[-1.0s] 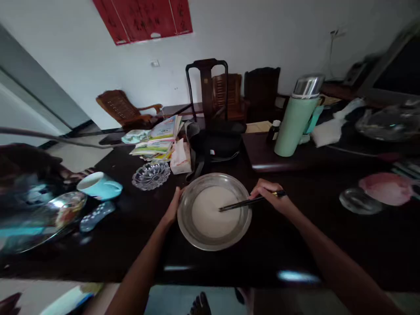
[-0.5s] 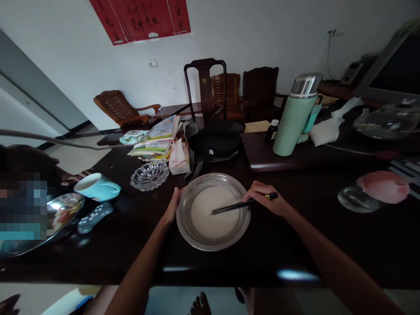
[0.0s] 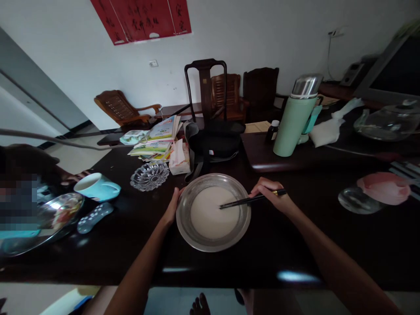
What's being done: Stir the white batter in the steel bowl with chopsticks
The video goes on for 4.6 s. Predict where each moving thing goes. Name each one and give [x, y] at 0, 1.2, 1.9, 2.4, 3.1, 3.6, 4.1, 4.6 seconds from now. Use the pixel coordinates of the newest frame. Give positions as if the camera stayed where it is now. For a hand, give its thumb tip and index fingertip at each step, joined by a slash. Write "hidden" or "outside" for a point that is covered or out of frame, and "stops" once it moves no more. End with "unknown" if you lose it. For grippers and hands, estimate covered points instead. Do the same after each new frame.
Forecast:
pair of black chopsticks: [252, 199] [243, 205] [242, 202] [251, 200] [251, 201] [243, 202] [254, 201] [244, 205]
right hand: [254, 187]/[248, 197] [250, 194]/[244, 201] [248, 195]/[243, 200] [254, 188]/[248, 198] [254, 188]/[248, 198] [250, 193]/[244, 200] [256, 187]/[249, 198] [251, 193]/[246, 202]

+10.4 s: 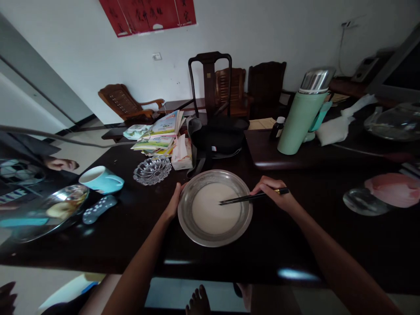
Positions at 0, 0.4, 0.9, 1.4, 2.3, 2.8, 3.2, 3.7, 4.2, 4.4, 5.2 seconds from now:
pair of black chopsticks: [254, 197] [254, 199] [245, 201] [256, 195] [257, 202] [247, 203] [246, 202] [254, 197] [251, 203] [251, 196] [257, 199]
right hand: [257, 186]/[250, 195] [256, 186]/[250, 197] [253, 192]/[246, 199] [259, 184]/[252, 193] [260, 188]/[253, 197] [254, 192]/[248, 200] [253, 194]/[246, 200] [256, 188]/[250, 196] [256, 190]/[250, 201] [254, 190]/[248, 197] [259, 187]/[252, 197]

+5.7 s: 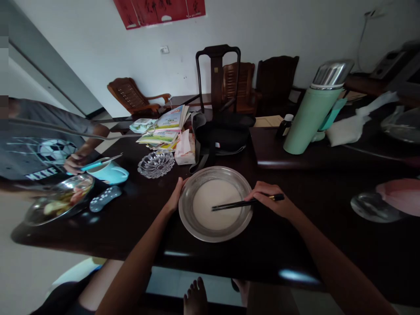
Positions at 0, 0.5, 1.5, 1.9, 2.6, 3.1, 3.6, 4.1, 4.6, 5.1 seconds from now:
pair of black chopsticks: [247, 203] [253, 195] [250, 194] [255, 194] [248, 196] [255, 199] [244, 202] [253, 195] [248, 204] [246, 197]

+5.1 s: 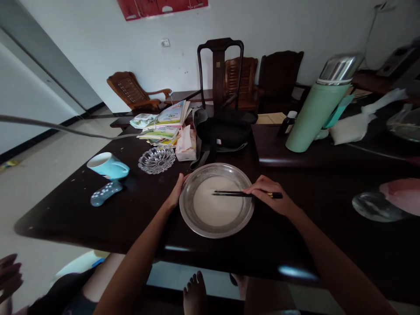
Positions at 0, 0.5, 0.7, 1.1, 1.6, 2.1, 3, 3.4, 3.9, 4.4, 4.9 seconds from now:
pair of black chopsticks: [247, 194] [256, 197] [244, 196] [251, 192] [252, 199] [245, 195] [254, 198] [249, 200] [253, 191] [256, 198] [245, 196]
right hand: [253, 191]/[246, 194] [258, 185]/[249, 193] [252, 192]/[244, 195] [255, 188]/[247, 192] [256, 188]/[247, 195] [252, 193]/[245, 195] [258, 185]/[250, 195] [255, 190]/[247, 197] [257, 186]/[249, 191] [259, 184]/[251, 195] [253, 193]/[245, 196]

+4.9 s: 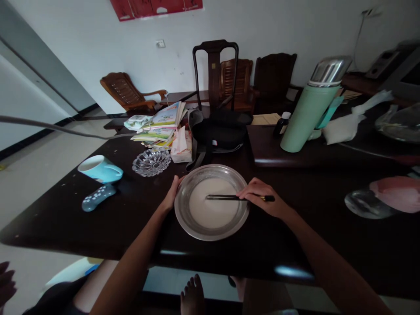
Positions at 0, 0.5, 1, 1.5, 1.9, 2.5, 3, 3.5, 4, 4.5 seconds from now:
pair of black chopsticks: [240, 198] [255, 194] [242, 200] [249, 191] [253, 192] [242, 198] [252, 193] [255, 198] [242, 199] [246, 194]
right hand: [248, 194]/[241, 198] [256, 183]/[247, 193] [250, 191]/[242, 197] [253, 186]/[246, 191] [256, 184]/[247, 191] [250, 194]/[243, 198] [254, 186]/[248, 192] [258, 183]/[251, 193] [249, 195]/[243, 199] [250, 192]/[244, 194]

